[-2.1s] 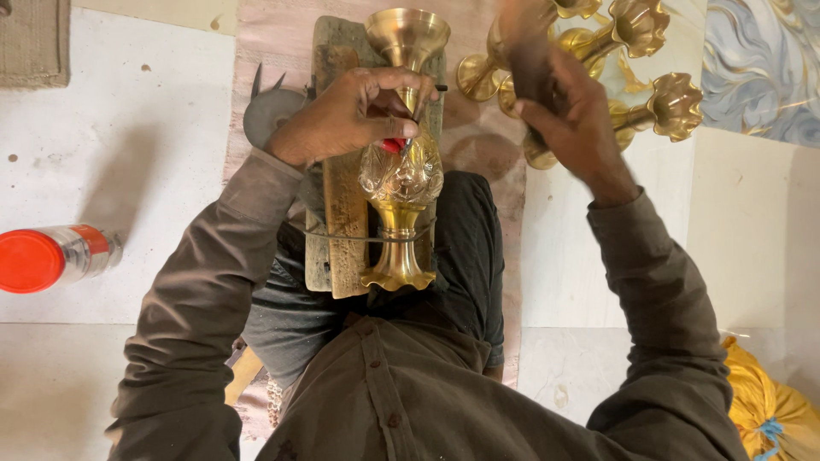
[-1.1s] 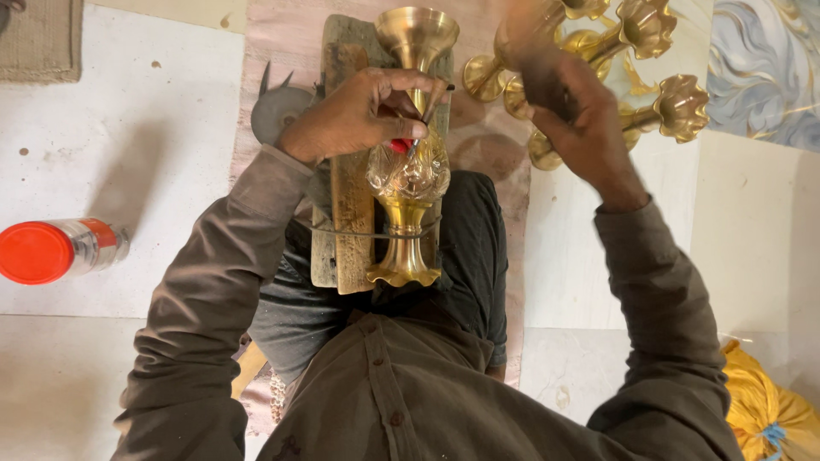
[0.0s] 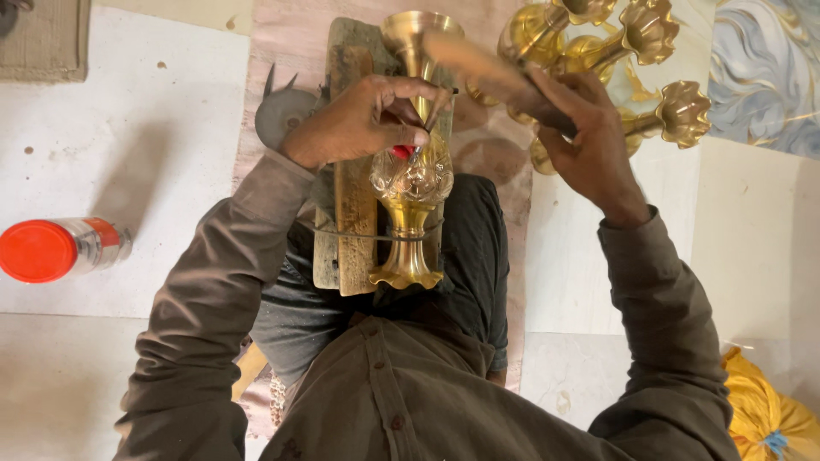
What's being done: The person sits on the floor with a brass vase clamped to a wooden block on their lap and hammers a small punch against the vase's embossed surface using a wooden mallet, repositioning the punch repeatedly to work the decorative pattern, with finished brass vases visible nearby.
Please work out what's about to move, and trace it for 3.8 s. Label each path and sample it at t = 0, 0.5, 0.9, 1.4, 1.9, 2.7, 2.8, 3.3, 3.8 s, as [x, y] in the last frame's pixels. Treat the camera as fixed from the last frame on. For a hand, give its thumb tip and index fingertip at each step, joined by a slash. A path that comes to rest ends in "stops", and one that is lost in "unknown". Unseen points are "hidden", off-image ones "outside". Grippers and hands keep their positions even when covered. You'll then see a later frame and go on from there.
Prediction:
flat wooden mallet: [500, 81] [500, 80] [542, 75] [576, 81] [569, 81] [559, 82] [500, 91] [501, 102] [497, 108]
left hand: [436, 139]/[456, 90] [436, 141]/[454, 88] [436, 143]/[455, 91] [431, 147]/[454, 106] [433, 142]/[457, 94] [434, 148]/[458, 99] [435, 148]/[457, 97] [433, 151]/[459, 104] [426, 152]/[450, 113]
right hand: [542, 126]/[532, 82] [543, 122]/[532, 67] [540, 128]/[548, 67] [554, 120]/[579, 51] [550, 126]/[571, 58] [542, 132]/[546, 80] [545, 136]/[541, 86] [546, 145]/[539, 93] [547, 147]/[537, 97]

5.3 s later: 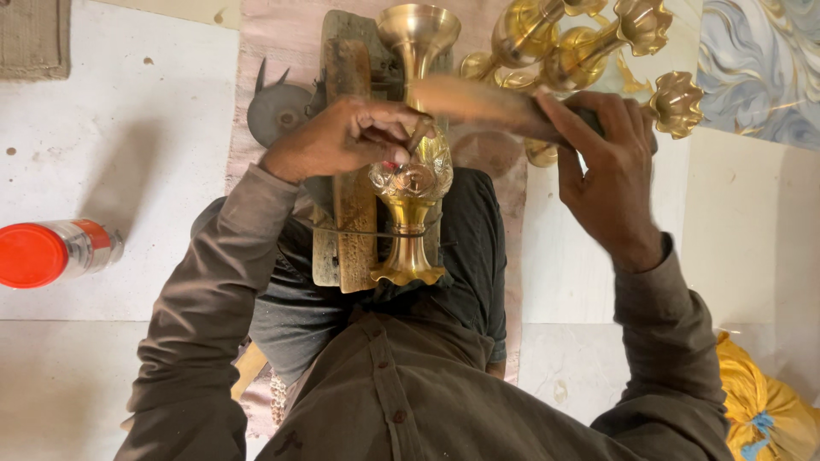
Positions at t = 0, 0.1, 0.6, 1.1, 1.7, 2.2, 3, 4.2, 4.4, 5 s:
flat wooden mallet: [500, 111] [567, 78] [498, 101] [493, 105] [524, 19] [508, 23] [465, 31] [464, 32] [469, 32] [532, 21]
small metal punch: [415, 138] [410, 140] [414, 84] [412, 87] [412, 85] [413, 87] [410, 87] [408, 90] [408, 92] [405, 96]
left hand: [413, 156]/[439, 122] [409, 156]/[434, 119] [428, 100]/[422, 46] [429, 99]/[419, 42] [433, 99]/[426, 43] [431, 98]/[420, 42] [429, 101]/[413, 47] [428, 105]/[412, 59] [425, 105]/[406, 58] [421, 110]/[405, 67]
right hand: [563, 145]/[551, 96] [557, 138]/[578, 74] [537, 152]/[525, 103] [564, 110]/[534, 80] [533, 51]/[518, 6] [516, 47]/outside [514, 44]/[493, 3] [531, 44]/[506, 11] [528, 40]/[502, 10] [532, 38]/[512, 9]

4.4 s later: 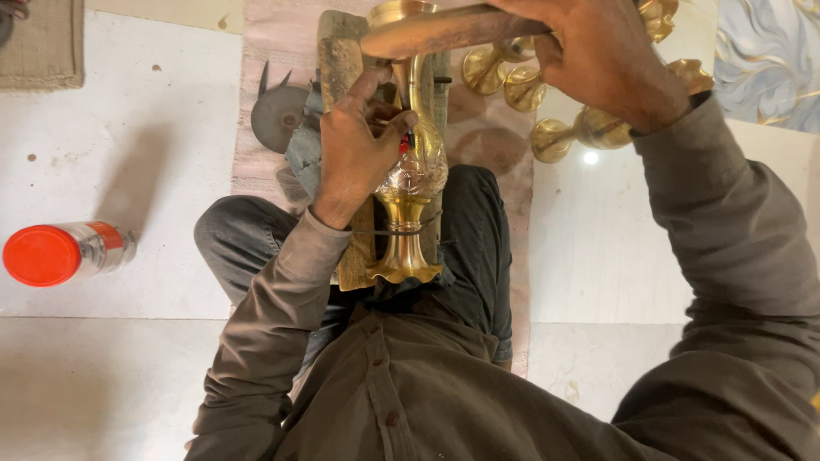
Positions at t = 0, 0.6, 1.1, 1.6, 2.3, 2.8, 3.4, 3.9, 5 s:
flat wooden mallet: [461, 27] [524, 12] [530, 15] [530, 19] [511, 20] [507, 19] [464, 52] [556, 59] hidden
small metal punch: [402, 90] [399, 94] [400, 96] [401, 99] [400, 100] [401, 103] [405, 108] [256, 88] [332, 220]
left hand: [420, 103]/[399, 55] [416, 107]/[398, 65] [414, 114]/[396, 74] [416, 116]/[400, 73] [411, 122]/[395, 81] [413, 125]/[398, 82] [413, 128]/[398, 86] [288, 91]/[245, 62] [349, 207]/[318, 182]
right hand: [523, 32]/[494, 3] [526, 30]/[503, 1] [536, 33]/[519, 13] [525, 37]/[511, 13] [540, 36]/[504, 8] [539, 41]/[513, 4] [540, 53]/[501, 18] [552, 113]/[572, 65] unknown

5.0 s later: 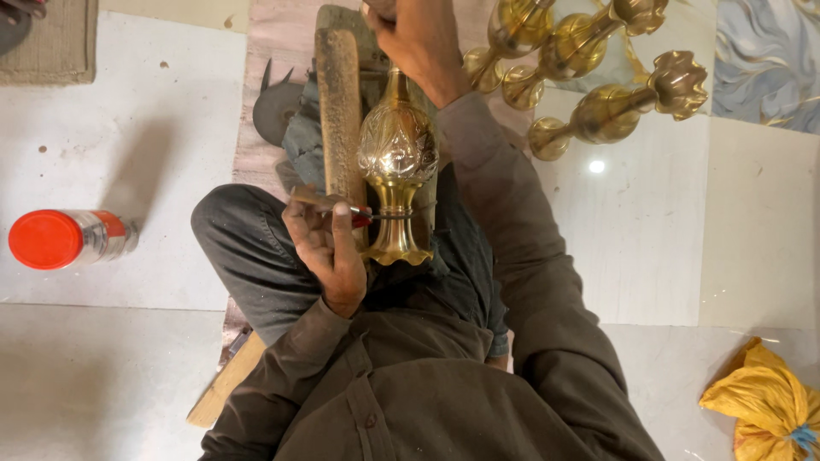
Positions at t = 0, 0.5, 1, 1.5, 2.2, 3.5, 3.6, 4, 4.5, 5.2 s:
flat wooden mallet: hidden hidden [490, 82] [519, 339] [524, 342] [521, 193] [511, 192] [492, 188] [517, 198] [502, 190]
small metal punch: [325, 204] [362, 206] [329, 198] [284, 173] [361, 155] [452, 173] stops
left hand: [342, 191]/[312, 166] [381, 192]/[348, 160] [343, 200]/[319, 180] [300, 181]/[273, 156] [374, 174]/[360, 134] [430, 174]/[466, 164] [434, 175]/[474, 165] [433, 176]/[475, 165] [423, 172]/[449, 158] [430, 176]/[464, 166]

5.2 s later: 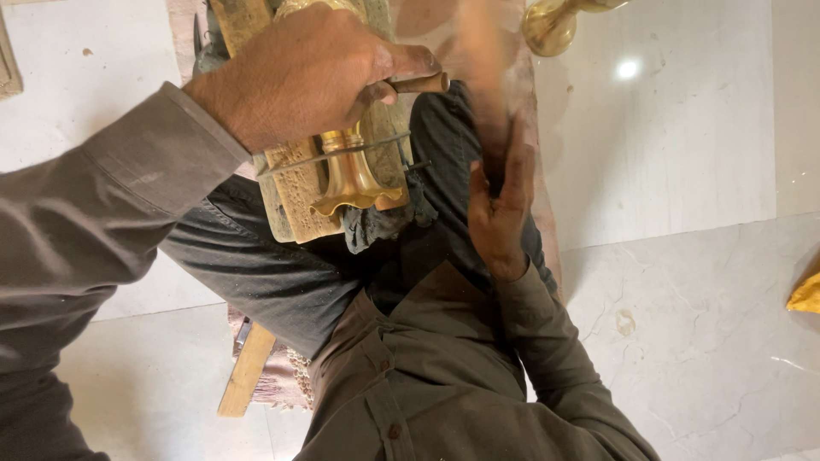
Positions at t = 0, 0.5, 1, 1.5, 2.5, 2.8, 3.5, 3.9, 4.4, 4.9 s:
flat wooden mallet: [487, 92] [530, 99] [564, 89] [491, 97] [510, 88] [537, 89] [496, 78] [533, 68] [430, 61] [421, 62]
small metal punch: [416, 85] [413, 90] [413, 82] [413, 83] [402, 86] [404, 83] [396, 80] [388, 81] [376, 82] [375, 84]
left hand: [390, 95]/[429, 71] [380, 80]/[438, 55] [381, 85]/[438, 57] [376, 89]/[410, 67] [371, 99]/[416, 60] [379, 95]/[420, 59] [376, 100]/[405, 62] [376, 102]/[403, 63] [370, 103]/[392, 66] [366, 99]/[393, 67]
right hand: [470, 150]/[514, 97] [484, 146]/[538, 97] [486, 149]/[557, 99] [471, 156]/[496, 113] [492, 160]/[545, 118] [491, 160]/[540, 120] [483, 157]/[514, 108] [499, 157]/[561, 106] [473, 150]/[485, 102] [476, 151]/[481, 101]

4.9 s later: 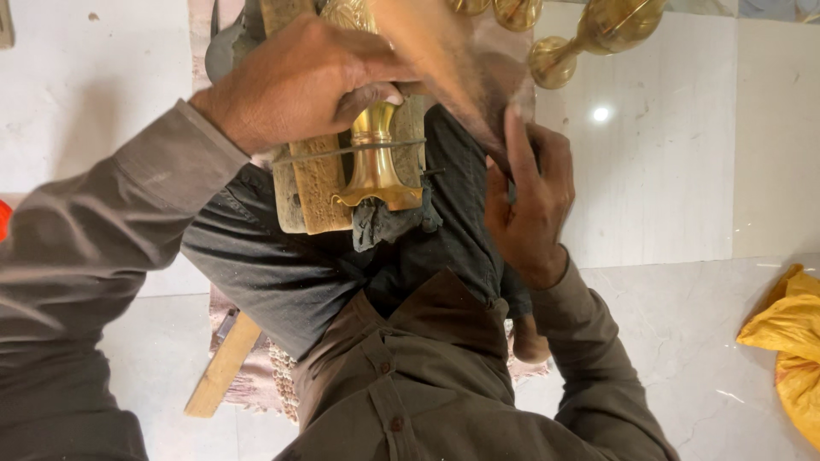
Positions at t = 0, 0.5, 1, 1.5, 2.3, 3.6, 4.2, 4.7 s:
flat wooden mallet: [451, 74] [506, 80] [478, 70] [427, 64] [434, 84] [428, 75] [393, 70] [386, 89]
left hand: [393, 102]/[425, 75] [387, 95]/[424, 69] [388, 105]/[416, 76] [383, 101]/[408, 75] [376, 103]/[393, 81] [367, 101]/[386, 79] [356, 103]/[371, 86] [348, 104]/[358, 78]
right hand: [489, 164]/[504, 118] [506, 156]/[552, 106] [499, 155]/[533, 118] [487, 154]/[493, 107] [496, 164]/[513, 124] [498, 156]/[515, 115] [488, 154]/[486, 110] [489, 154]/[492, 125]

